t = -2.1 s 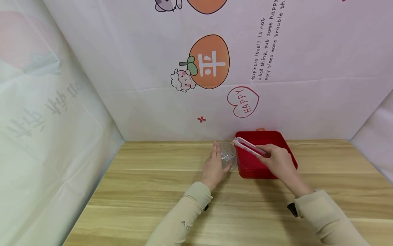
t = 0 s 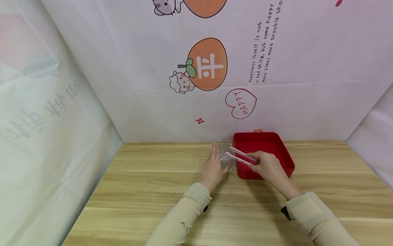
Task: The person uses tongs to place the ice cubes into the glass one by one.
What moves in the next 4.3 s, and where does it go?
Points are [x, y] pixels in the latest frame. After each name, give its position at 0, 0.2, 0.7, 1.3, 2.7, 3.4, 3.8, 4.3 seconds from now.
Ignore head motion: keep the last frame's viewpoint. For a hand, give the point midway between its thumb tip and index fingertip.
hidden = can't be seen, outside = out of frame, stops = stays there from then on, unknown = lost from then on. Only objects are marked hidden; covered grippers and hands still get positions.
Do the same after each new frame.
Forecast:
pale pink tongs: [244, 157] [245, 156] [246, 153] [257, 147] [309, 158] [311, 165] stops
right hand: [252, 161] [253, 160] [256, 156] [266, 151] [317, 162] [319, 170] stops

